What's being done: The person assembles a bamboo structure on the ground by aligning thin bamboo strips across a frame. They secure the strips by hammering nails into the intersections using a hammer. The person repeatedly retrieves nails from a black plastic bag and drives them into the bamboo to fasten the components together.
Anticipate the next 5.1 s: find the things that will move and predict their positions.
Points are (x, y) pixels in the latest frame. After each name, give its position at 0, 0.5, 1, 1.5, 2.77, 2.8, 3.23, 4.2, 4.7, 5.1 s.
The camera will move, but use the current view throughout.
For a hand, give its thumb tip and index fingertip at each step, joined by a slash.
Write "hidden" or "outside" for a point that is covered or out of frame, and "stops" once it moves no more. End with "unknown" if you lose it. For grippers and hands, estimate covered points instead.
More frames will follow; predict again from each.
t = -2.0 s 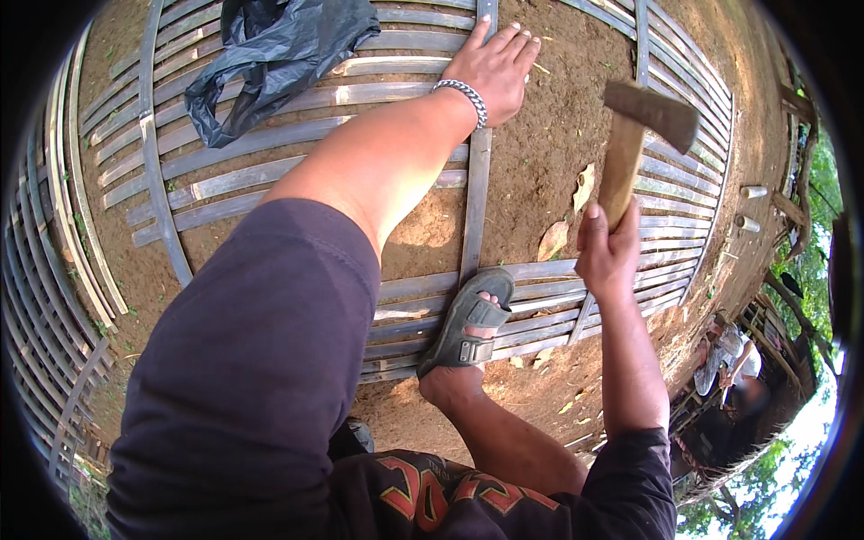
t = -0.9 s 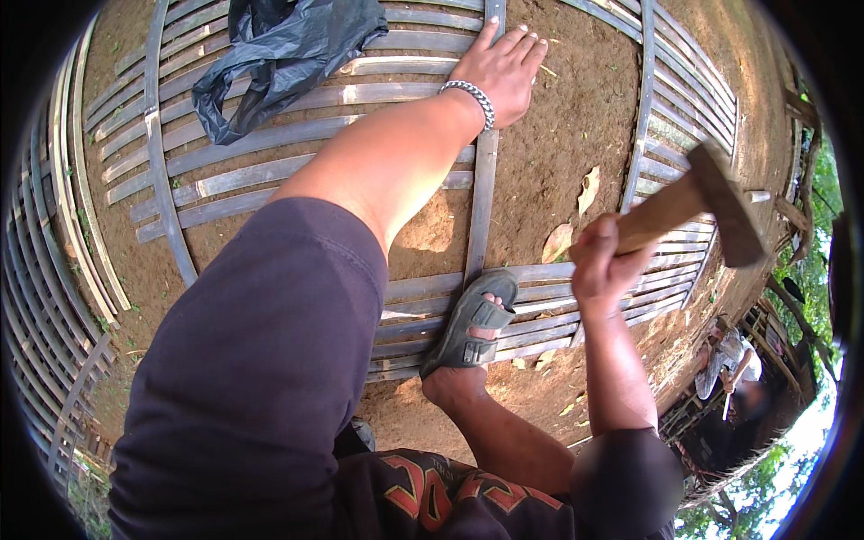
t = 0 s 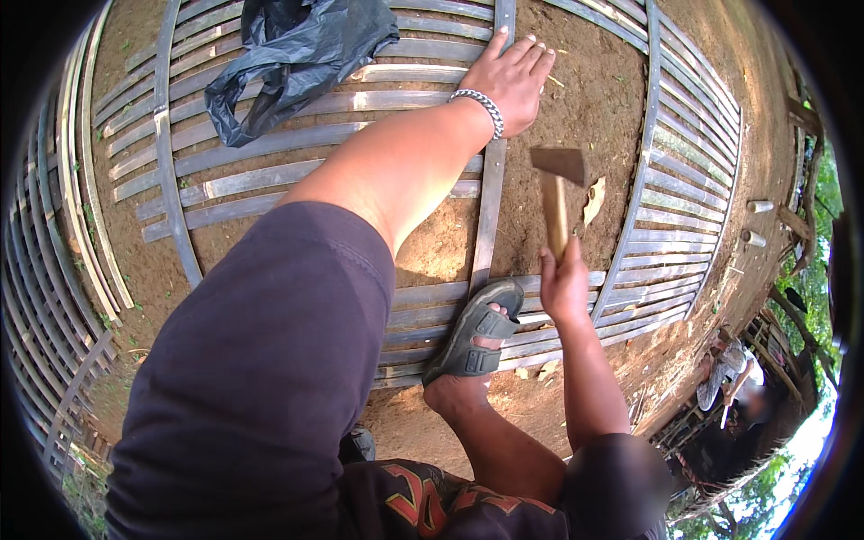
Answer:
wooden-handled hatchet hammer: (555, 196) (656, 242) (538, 203) (584, 336) (561, 182) (561, 182) (549, 179) (551, 190) (633, 268) (577, 300)
small metal nail: hidden hidden hidden hidden hidden hidden hidden hidden (420, 197) (472, 204)
left hand: (532, 81)/(546, 45) (534, 82)/(545, 46) (536, 82)/(546, 48) (394, 184)/(402, 165) (392, 199)/(385, 177) (380, 207)/(372, 188) (319, 28)/(320, 29) (267, 40)/(264, 34) (415, 203)/(411, 197) (474, 211)/(472, 204)
right hand: (550, 248)/(561, 241) (564, 247)/(576, 240) (552, 265)/(560, 251) (558, 367)/(567, 364) (512, 185)/(533, 195) (512, 186)/(532, 196) (498, 185)/(517, 194) (508, 194)/(514, 202) (604, 313)/(612, 306) (560, 351)/(567, 342)

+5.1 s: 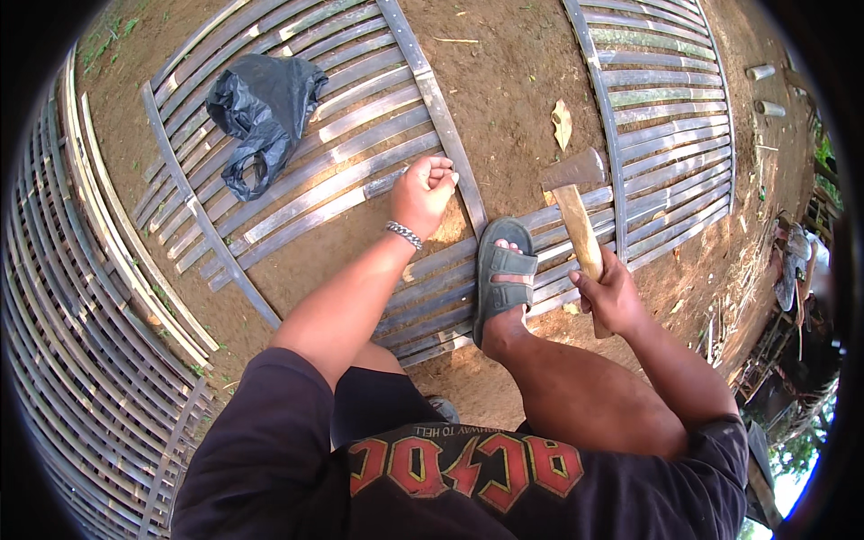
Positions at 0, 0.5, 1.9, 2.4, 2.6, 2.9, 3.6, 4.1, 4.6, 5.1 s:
wooden-handled hatchet hammer: (576, 219) (548, 196) (509, 171) (512, 171) (535, 162) (517, 165) (518, 156) (671, 244) (736, 352) (538, 178)
small metal nail: (450, 171) (456, 172) (457, 150) (458, 148) (461, 151) (461, 151) (460, 150) (462, 152) stops
left hand: (453, 176)/(450, 171) (457, 177)/(458, 170) (455, 154)/(452, 154) (454, 154)/(452, 153) (455, 153)/(453, 153) (455, 154)/(453, 155) (454, 153)/(454, 152) (460, 151)/(461, 150) (466, 152)/(466, 152) (459, 158)/(461, 159)
right hand: (575, 272)/(583, 262) (546, 242)/(552, 233) (533, 209)/(535, 185) (540, 203)/(538, 178) (547, 202)/(548, 175) (540, 203)/(538, 177) (549, 200)/(546, 174) (677, 305)/(689, 273) (695, 400)/(714, 386) (569, 216)/(565, 191)

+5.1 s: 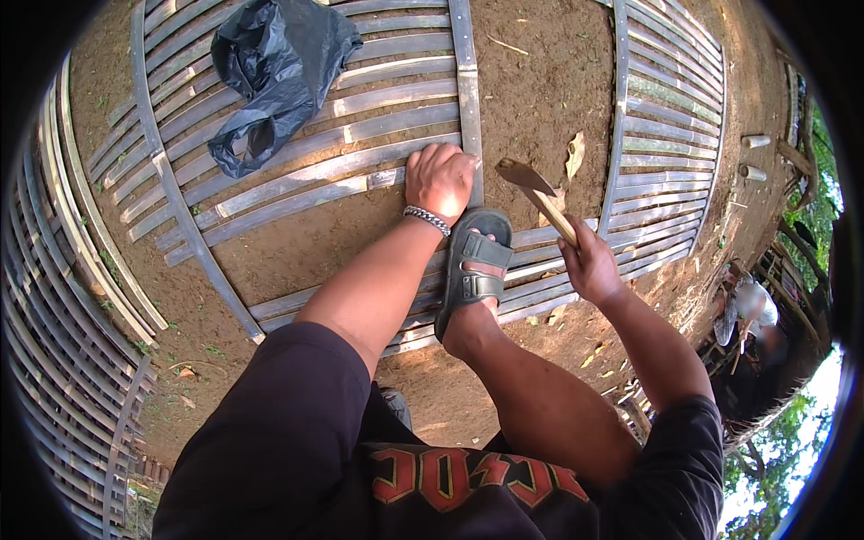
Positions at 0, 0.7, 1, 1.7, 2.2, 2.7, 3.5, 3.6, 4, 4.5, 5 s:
wooden-handled hatchet hammer: (543, 202) (522, 183) (528, 187) (536, 177) (575, 179) (542, 185) (570, 175) (578, 201) (516, 180) (568, 199) (559, 202)
left hand: (469, 163)/(471, 164) (467, 160)/(467, 158) (467, 159)/(466, 158) (484, 92)/(483, 66) (510, 80)/(512, 42) (508, 77)/(510, 40) stops
right hand: (564, 245)/(567, 221) (536, 216)/(540, 196) (540, 218)/(544, 200) (539, 218)/(545, 200) (549, 215)/(559, 196) (535, 216)/(541, 198) (543, 205)/(548, 194) (537, 206)/(541, 197) (531, 211)/(536, 201) (540, 209)/(543, 199) (539, 210)/(539, 200)

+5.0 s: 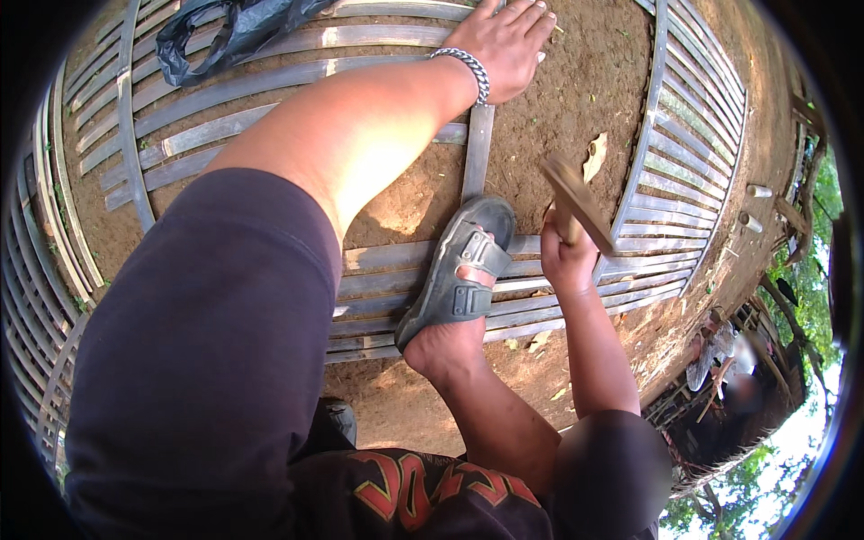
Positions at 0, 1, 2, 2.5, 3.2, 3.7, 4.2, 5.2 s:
wooden-handled hatchet hammer: (571, 211) hidden (518, 325) (513, 303) (551, 306) (545, 261) (541, 312) (401, 418)
left hand: (541, 48)/(547, 11) (174, 257)/(150, 227) (196, 349)/(197, 336) (211, 374)/(202, 389) (188, 366)/(185, 357) (190, 360)/(174, 338) (259, 387)/(247, 373) (141, 398)/(142, 382)
right hand: (546, 215)/(548, 204) (548, 456)/(554, 451) (501, 361)/(512, 349) (497, 334)/(508, 318) (549, 343)/(561, 321) (521, 305)/(536, 290) (531, 349)/(542, 337) (381, 461)/(393, 464)

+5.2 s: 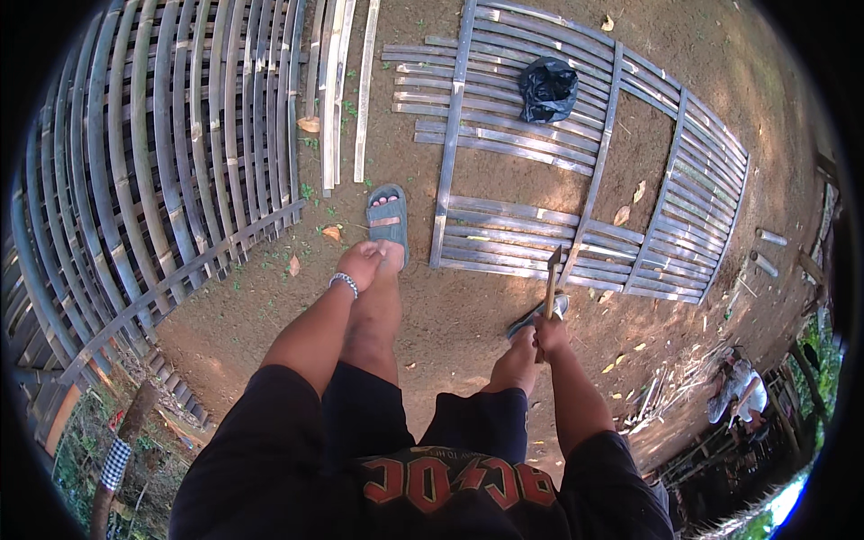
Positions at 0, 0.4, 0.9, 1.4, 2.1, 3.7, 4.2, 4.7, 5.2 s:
wooden-handled hatchet hammer: (552, 283) (514, 226) (493, 199) (498, 170) (490, 181) (487, 188) (490, 181) (483, 180) (477, 177)
left hand: (380, 253)/(374, 248) (333, 225)/(327, 224) (415, 154)/(411, 144) (418, 143)/(421, 133) (427, 131)/(428, 112) (374, 210)/(373, 210) (350, 252)/(363, 245) (357, 260)/(369, 261) (414, 207)/(412, 206)
right hand: (535, 313)/(539, 319) (493, 257)/(498, 262) (482, 227)/(489, 225) (480, 195)/(486, 196) (472, 204)/(479, 202) stops

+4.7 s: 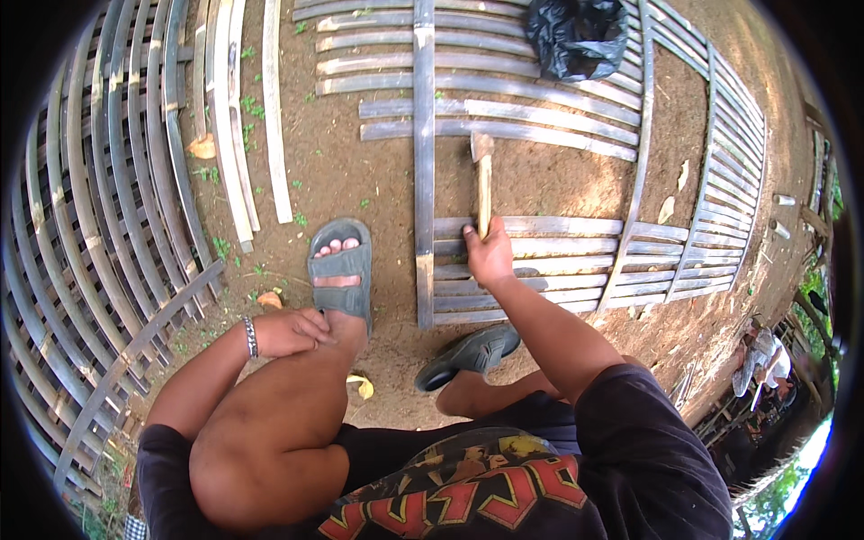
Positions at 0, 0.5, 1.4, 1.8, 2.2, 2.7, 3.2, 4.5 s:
wooden-handled hatchet hammer: (483, 186) (473, 182) (456, 183) (456, 184) (467, 188) stops
small metal nail: hidden hidden hidden hidden (379, 64) (381, 85) (386, 64) (405, 47)
left hand: (312, 346)/(331, 341) (379, 262)/(377, 256) (545, 5)/(537, 6) (546, 14)/(543, 9) (376, 63)/(376, 57) (378, 87)/(373, 85) (377, 75)/(378, 73) (399, 49)/(396, 48)

